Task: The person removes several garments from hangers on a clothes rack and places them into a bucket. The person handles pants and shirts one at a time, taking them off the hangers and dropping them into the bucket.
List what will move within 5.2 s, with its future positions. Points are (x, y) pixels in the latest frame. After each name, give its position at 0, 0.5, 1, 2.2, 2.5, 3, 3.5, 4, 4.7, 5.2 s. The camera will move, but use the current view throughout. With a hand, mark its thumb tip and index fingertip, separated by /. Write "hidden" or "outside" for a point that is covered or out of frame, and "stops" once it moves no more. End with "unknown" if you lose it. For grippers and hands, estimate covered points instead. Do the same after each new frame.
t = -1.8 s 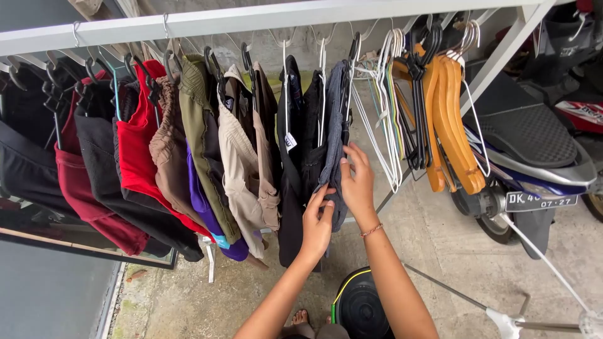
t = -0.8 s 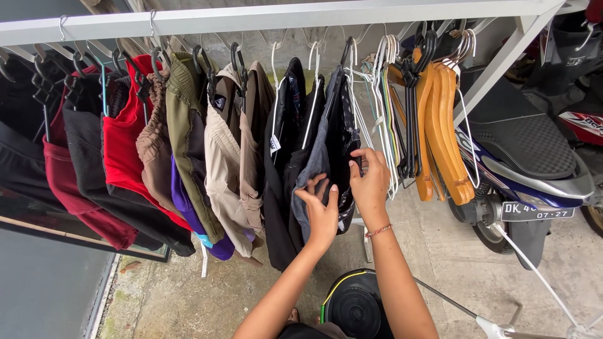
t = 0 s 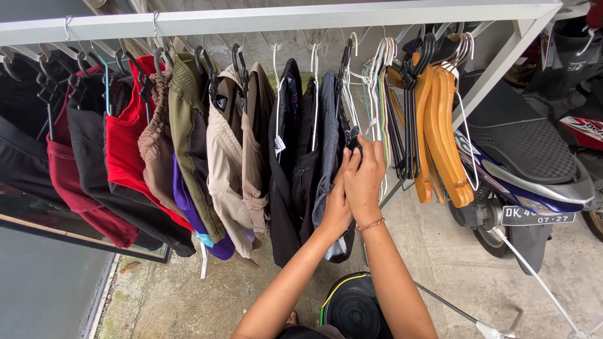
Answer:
black shorts with polka-dot trim: (347, 151) (347, 148) (341, 194) (304, 304) (328, 300) (325, 297) (323, 323) (345, 319) (336, 303) (327, 330)
white wire hanger: (348, 94) (347, 87) (346, 138) (317, 254) (316, 249) (307, 247) (334, 274) (363, 267) (363, 261) (334, 263)
left hand: (358, 182)/(350, 149) (351, 168)/(358, 144) (345, 198)/(346, 184) (277, 280)/(289, 255) (286, 268)/(299, 263) (277, 266)/(290, 265) (304, 280)/(316, 278) (293, 259)/(283, 243) (258, 255)/(266, 254) (302, 287)/(314, 255)
right hand: (359, 148)/(359, 136) (359, 135)/(358, 123) (350, 202)/(351, 187) (365, 244)/(362, 239) (382, 247)/(381, 239) (392, 252)/(404, 249) (350, 282)/(351, 257) (364, 272)/(357, 271) (376, 271)/(369, 270) (351, 262)/(344, 264)

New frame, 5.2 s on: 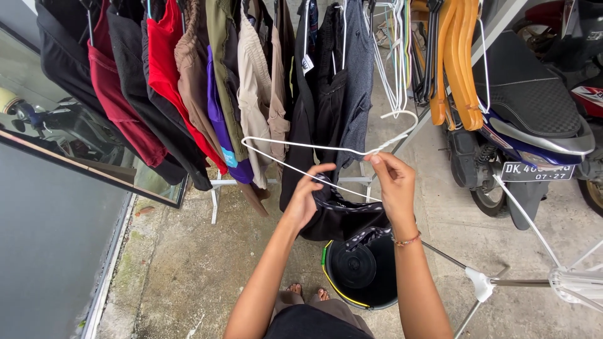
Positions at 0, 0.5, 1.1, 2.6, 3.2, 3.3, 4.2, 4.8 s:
black shorts with polka-dot trim: (344, 217) (324, 218) (345, 207) (397, 237) (364, 269) (357, 273) (349, 263) (349, 263)
white wire hanger: (353, 160) (345, 150) (379, 177) (386, 202) (402, 222) (398, 227) (435, 222) (444, 149)
left hand: (322, 186)/(333, 162) (321, 168)/(337, 182) (338, 163)/(345, 187) (353, 214)/(338, 181) (367, 237)/(357, 205) (365, 241)/(356, 210) (389, 226)/(385, 194) (387, 136)/(391, 121)
right hand: (370, 154)/(364, 156) (397, 192)/(397, 173) (318, 236)/(354, 207) (428, 235)/(432, 226) (379, 270)/(380, 264) (373, 271)/(375, 264) (466, 297)/(453, 272) (483, 235)/(483, 212)

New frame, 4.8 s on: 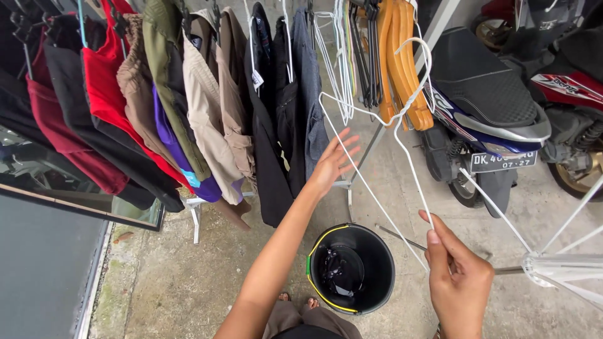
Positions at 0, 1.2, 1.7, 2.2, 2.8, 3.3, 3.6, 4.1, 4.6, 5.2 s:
white wire hanger: (386, 155) (352, 39) (343, 40) (333, 44) hidden hidden hidden hidden hidden hidden
grey-blue shorts: (310, 99) (310, 99) (310, 99) (310, 99) (312, 94) (314, 98) (314, 93) (315, 100) (318, 123) (318, 168)
black plastic hanger: (310, 14) (310, 14) (310, 14) (310, 14) (308, 12) outside outside outside (316, 48) (307, 111)
left hand: (344, 144)/(349, 129) (313, 136)/(309, 116) (315, 137)/(309, 115) (304, 132)/(311, 127) (301, 125)/(289, 96) (300, 125)/(288, 93) (298, 126)/(287, 94) (296, 121)/(285, 89) (296, 124)/(285, 94) (321, 184)/(325, 181)
right hand: (433, 236)/(431, 214) (360, 91)/(356, 79) (349, 90)/(346, 79) (331, 99)/(334, 91) (320, 85)/(324, 72) (327, 67)/(330, 56) (326, 50)/(328, 39) (331, 56)/(334, 45) (333, 113)/(337, 100) (310, 217)/(315, 193)

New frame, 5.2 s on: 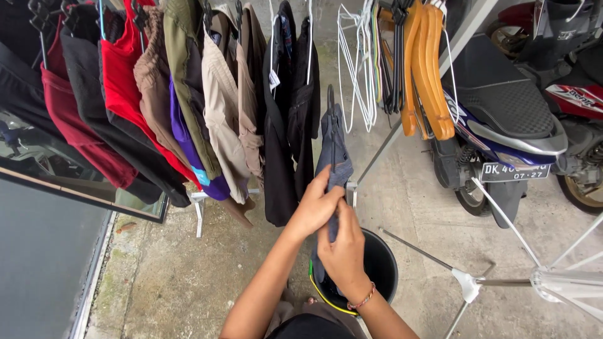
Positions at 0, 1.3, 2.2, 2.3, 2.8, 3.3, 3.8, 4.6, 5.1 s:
grey-blue shorts: (333, 169) (351, 209) (347, 210) (348, 209) (346, 208) (346, 207) (342, 209) (341, 224) (345, 233)
black plastic hanger: (332, 113) (351, 158) (362, 155) (368, 156) (368, 158) (375, 151) (355, 152) (310, 165) (322, 156)
left hand: (340, 188)/(344, 186) (300, 173)/(295, 161) (279, 170)/(284, 166) (280, 172)/(284, 168) (286, 180)/(290, 164) (281, 167)/(283, 162) (303, 179)/(301, 166) (344, 192)/(346, 186) (353, 209)/(351, 192)
right hand: (326, 221)/(334, 197) (397, 179)/(397, 183) (407, 182)/(407, 182) (409, 183)/(410, 184) (405, 187)/(406, 186) (412, 183)/(413, 181) (391, 180)/(391, 178) (343, 194)/(345, 174) (348, 185)/(341, 178)

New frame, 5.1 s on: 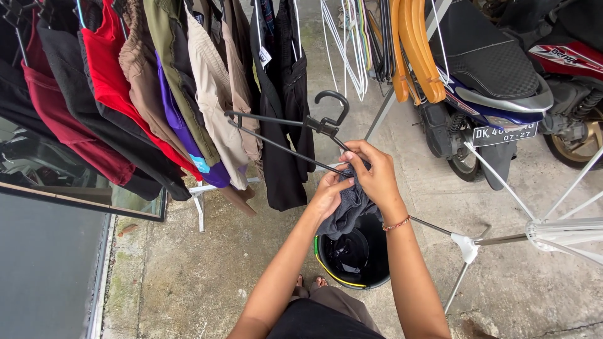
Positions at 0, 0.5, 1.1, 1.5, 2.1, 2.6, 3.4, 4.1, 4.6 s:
grey-blue shorts: (349, 202) (359, 209) (351, 195) (359, 202) (381, 197) (362, 240) (346, 250) stops
black plastic hanger: (318, 129) (323, 125) (300, 133) (317, 106) (317, 118) (328, 130) (358, 116) (413, 62) (338, 4)
left hand: (353, 181)/(349, 165) (349, 171)/(356, 171) (339, 159)/(345, 160) (350, 160)/(359, 160) (362, 178)/(362, 162) (381, 186)/(382, 180) (397, 179)/(397, 173) (417, 177)/(426, 172) (352, 103)/(347, 94)
right hand: (347, 154)/(340, 148) (350, 152)/(343, 147) (351, 188)/(356, 161) (365, 184)/(371, 171) (395, 180)/(401, 172) (391, 227)/(397, 218) (452, 190)/(432, 173) (455, 180)/(443, 161) (365, 89)/(361, 77)

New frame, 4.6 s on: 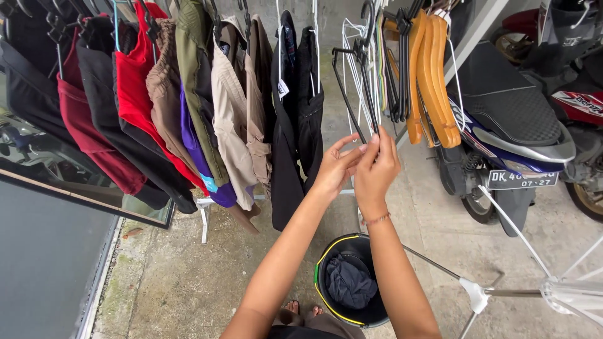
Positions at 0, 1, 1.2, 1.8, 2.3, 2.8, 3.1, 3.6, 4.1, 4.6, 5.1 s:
black plastic hanger: (359, 58) (339, 33) stops
plain black shorts: (310, 118) (310, 118) (310, 118) (310, 107) (310, 112) (313, 116) (312, 129) (307, 202) (307, 214) (344, 238) (353, 237)
white wire hanger: (317, 47) (317, 47) (317, 47) (314, 40) (316, 37) (313, 37) (318, 63) (291, 124) (330, 178) (355, 191) (368, 196)
left hand: (365, 147)/(360, 136) (340, 141)/(340, 129) (326, 140)/(327, 129) (306, 125)/(304, 110) (311, 124)/(307, 105) (304, 117)/(305, 100) (313, 122)/(313, 112) (301, 191)/(305, 179) (284, 222)/(296, 210) (300, 187)/(298, 197) (285, 184)/(283, 184)
right hand: (378, 137)/(376, 126) (351, 101)/(350, 91) (346, 110)/(357, 92) (308, 108)/(326, 94) (316, 96)/(322, 85) (317, 94)/(322, 84) (320, 125)/(325, 112) (299, 210)/(306, 183) (336, 189)/(348, 163) (359, 195)/(358, 192) (378, 202)/(379, 199)

